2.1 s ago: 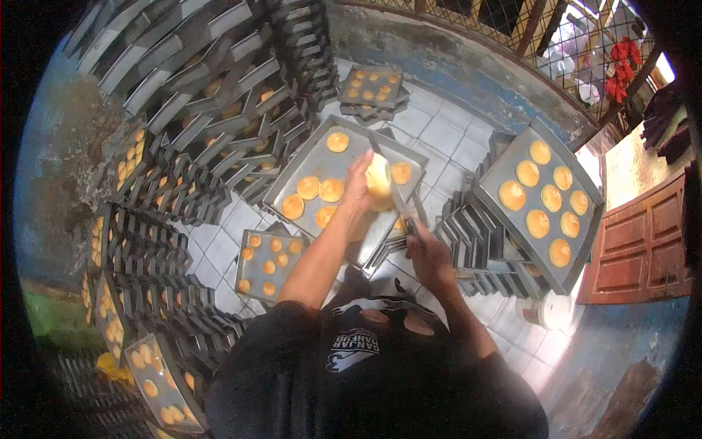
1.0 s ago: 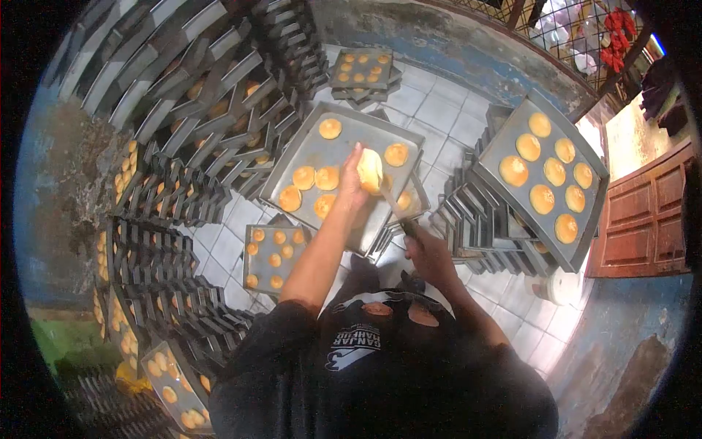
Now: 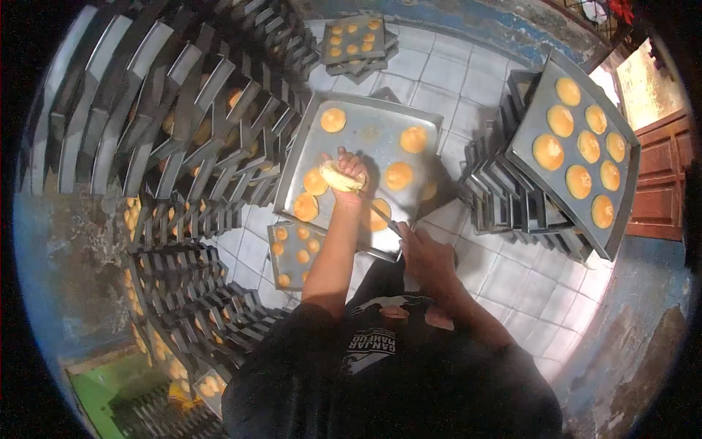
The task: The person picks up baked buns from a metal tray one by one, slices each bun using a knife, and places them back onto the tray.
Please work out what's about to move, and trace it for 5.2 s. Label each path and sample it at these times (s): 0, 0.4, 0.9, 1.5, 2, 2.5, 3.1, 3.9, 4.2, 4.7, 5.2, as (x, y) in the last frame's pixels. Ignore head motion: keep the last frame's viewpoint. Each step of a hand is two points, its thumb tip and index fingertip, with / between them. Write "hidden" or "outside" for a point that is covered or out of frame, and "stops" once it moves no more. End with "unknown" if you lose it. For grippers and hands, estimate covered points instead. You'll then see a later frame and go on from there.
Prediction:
long knife: (381, 214) (389, 188) (422, 213) (380, 161) (375, 200) (386, 194) (387, 172) (399, 191) (410, 221) (423, 230) (415, 213)
round golden bun: (341, 178) (355, 161) (368, 138) stops
round golden bun: (332, 120) (332, 120) (332, 118) (326, 132) (331, 154) (349, 156) (386, 167) (397, 175) (384, 180) (278, 258) (278, 258)
left hand: (322, 154)/(339, 154) (332, 137)/(351, 133) (322, 111)/(312, 114) (301, 126)/(317, 119) (298, 142)/(320, 141) (317, 136)/(338, 138) (363, 139)/(375, 144) (377, 147)/(390, 149) (357, 153)/(379, 155) (304, 134)/(312, 140) (321, 234)/(314, 242)
right hand: (404, 247)/(404, 229) (423, 224)/(419, 214) (429, 238)/(433, 230) (415, 227)/(412, 204) (413, 254)/(414, 228) (430, 251)/(427, 220) (419, 217)/(418, 191) (427, 233)/(424, 204) (433, 249)/(430, 225) (443, 275)/(444, 259) (443, 257)/(441, 243)

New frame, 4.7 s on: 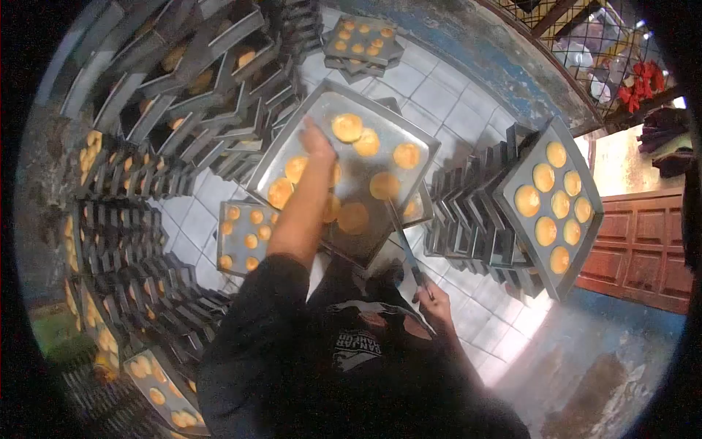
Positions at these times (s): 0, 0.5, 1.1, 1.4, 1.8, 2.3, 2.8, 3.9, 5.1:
long knife: (405, 244) (401, 227) (394, 248) (316, 262) (279, 260) (282, 263) (275, 256) (382, 227) (380, 228)
metal baking tray: (343, 170) (342, 174) (310, 221) (251, 267) (241, 255) (247, 242) stops
round golden bun: hidden hidden hidden (319, 220) (319, 220) (319, 220) (319, 220) (319, 205) (356, 212)
left hand: (306, 118)/(309, 127) (298, 226)/(285, 232) (279, 282)/(286, 281) (250, 328)/(253, 325) (252, 287)/(254, 288) (262, 268)/(265, 265) (237, 253)/(238, 248) (293, 201)/(310, 188) (324, 191)/(346, 189)
right hand: (418, 290)/(419, 275) (421, 273)/(419, 259) (429, 286)/(424, 270) (363, 285)/(351, 270) (304, 283)/(302, 274) (291, 281)/(292, 273) (302, 290)/(302, 290) (416, 274)/(411, 258) (411, 271)/(411, 244)

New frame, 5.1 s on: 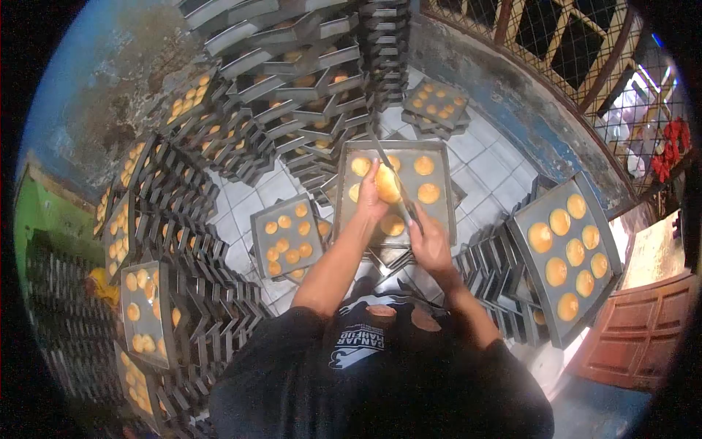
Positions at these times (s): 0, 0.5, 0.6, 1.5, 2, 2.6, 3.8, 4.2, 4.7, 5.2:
long knife: (397, 183) (400, 194) (401, 209) (410, 231) (393, 238) (408, 252) (408, 201) (411, 197) (403, 192) (404, 193)
round golden bun: (386, 183) (392, 190) (380, 188) (384, 201) (371, 205) (364, 219) stops
round golden bun: (355, 192) (355, 192) (355, 192) (355, 192) (355, 192) (361, 191) (379, 170) (385, 177) (393, 184) (396, 188)
left hand: (368, 157)/(383, 163) (368, 165)/(388, 171) (358, 162)/(380, 167) (351, 179)/(375, 179) (344, 187)/(362, 190) (359, 182)/(350, 184) (366, 150)/(378, 152) (365, 151)/(384, 157) (373, 155)/(387, 165) (375, 157)/(389, 168)
right hand: (414, 227)/(418, 206) (416, 232)/(420, 212) (419, 248)/(424, 225) (429, 263)/(428, 243) (418, 275)/(416, 259) (424, 286)/(423, 275) (429, 241)/(430, 222) (431, 236)/(431, 218) (418, 225)/(418, 212) (419, 225)/(418, 211)

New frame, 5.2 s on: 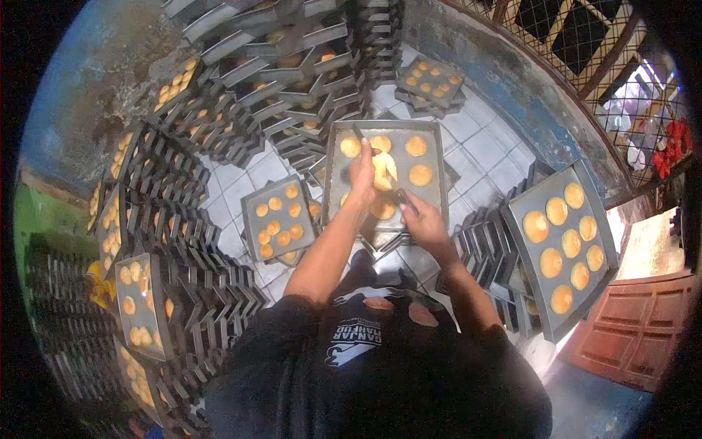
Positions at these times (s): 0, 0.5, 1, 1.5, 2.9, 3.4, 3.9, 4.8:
long knife: (391, 179) (393, 200) (380, 204) (400, 180) (389, 149) (414, 205) (425, 186) (412, 173)
round golden bun: (384, 171) (372, 174) (365, 177) (359, 168) (348, 181) stops
round golden bun: (386, 174) (386, 174) (386, 174) (386, 174) (386, 174) (386, 175) (393, 167) (397, 164)
left hand: (361, 140)/(376, 151) (349, 144)/(370, 154) (330, 154)/(356, 160) (351, 153)/(356, 153) (342, 168)/(342, 166) (387, 168)/(379, 160) (392, 158)/(392, 155) (377, 137)/(395, 145)
right hand: (406, 213)/(405, 198) (410, 226)/(407, 208) (395, 232)/(394, 220) (399, 219)/(402, 217) (373, 178)/(376, 177) (403, 235)/(405, 236) (420, 226)/(422, 220) (425, 223)/(428, 203)

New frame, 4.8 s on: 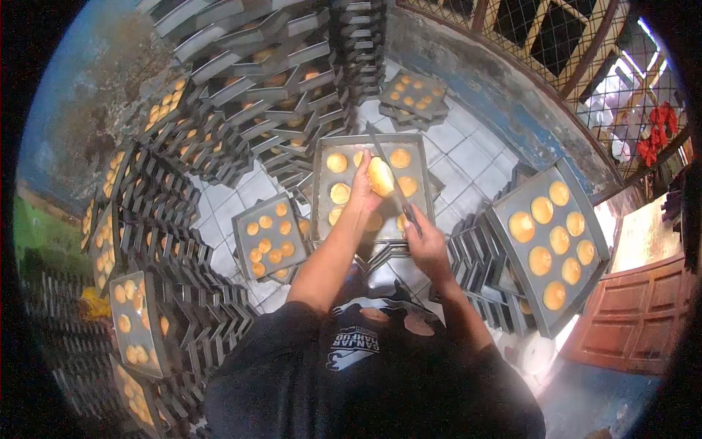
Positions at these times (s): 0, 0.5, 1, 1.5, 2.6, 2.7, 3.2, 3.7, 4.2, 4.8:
long knife: (394, 182) (391, 182) (390, 203) (393, 213) (424, 254) (425, 249) (408, 196) (419, 204) (426, 220) (405, 208)
round golden bun: (381, 176) (380, 177) (373, 180) (376, 183) (365, 189) stops
round golden bun: (404, 222) (404, 222) (404, 222) (404, 222) (411, 225) (409, 225) (386, 173) (401, 180) (400, 191) (405, 211)
left hand: (360, 150)/(377, 157) (364, 149)/(378, 156) (360, 151)/(372, 156) (363, 155)/(374, 163) (415, 229)/(409, 216) (414, 227)/(408, 215) (372, 152)/(387, 156) (389, 157)/(399, 162) (401, 169)/(407, 172) (398, 181)/(407, 184)
right hand: (409, 229)/(411, 210) (407, 224)/(409, 203) (408, 238)/(407, 220) (408, 243)/(406, 226) (425, 289)/(427, 276) (427, 282)/(429, 271) (420, 244)/(424, 224) (429, 237)/(433, 219) (431, 251)/(435, 233) (420, 249)/(419, 234)

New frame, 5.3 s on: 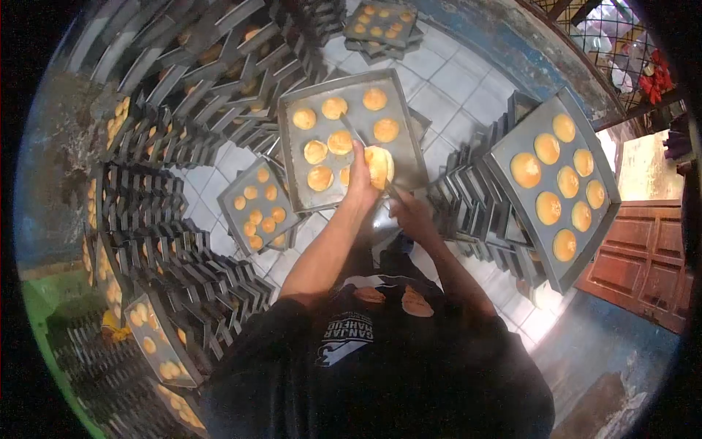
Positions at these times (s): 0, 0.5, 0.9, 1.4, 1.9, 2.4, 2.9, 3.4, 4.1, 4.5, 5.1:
long knife: (375, 165) (433, 236) (419, 212) (406, 183) (362, 166) (367, 161) (380, 181) (380, 190) (380, 195) (372, 194) (422, 187)
round golden bun: (347, 176) (351, 173) (355, 177) (357, 169) (332, 140) (347, 146) (357, 167) (351, 161) (351, 163) (346, 164) (353, 173)
left hand: (350, 139)/(378, 144) (366, 158)/(360, 154) (359, 178)/(350, 162) (348, 162)/(350, 156) (305, 122)/(329, 115) (323, 122)/(341, 123) (341, 129)/(350, 132) (325, 138)/(345, 138) (332, 136)/(349, 140) (320, 141)/(343, 140) (348, 136)/(348, 139)
right hand: (394, 205)/(394, 192) (438, 275)/(437, 265) (429, 248)/(427, 239) (425, 231)/(421, 219) (397, 217)/(393, 193) (402, 214)/(396, 192) (406, 228)/(402, 207) (411, 231)/(406, 211) (404, 226)/(401, 205) (391, 221)/(388, 203) (425, 224)/(423, 217)

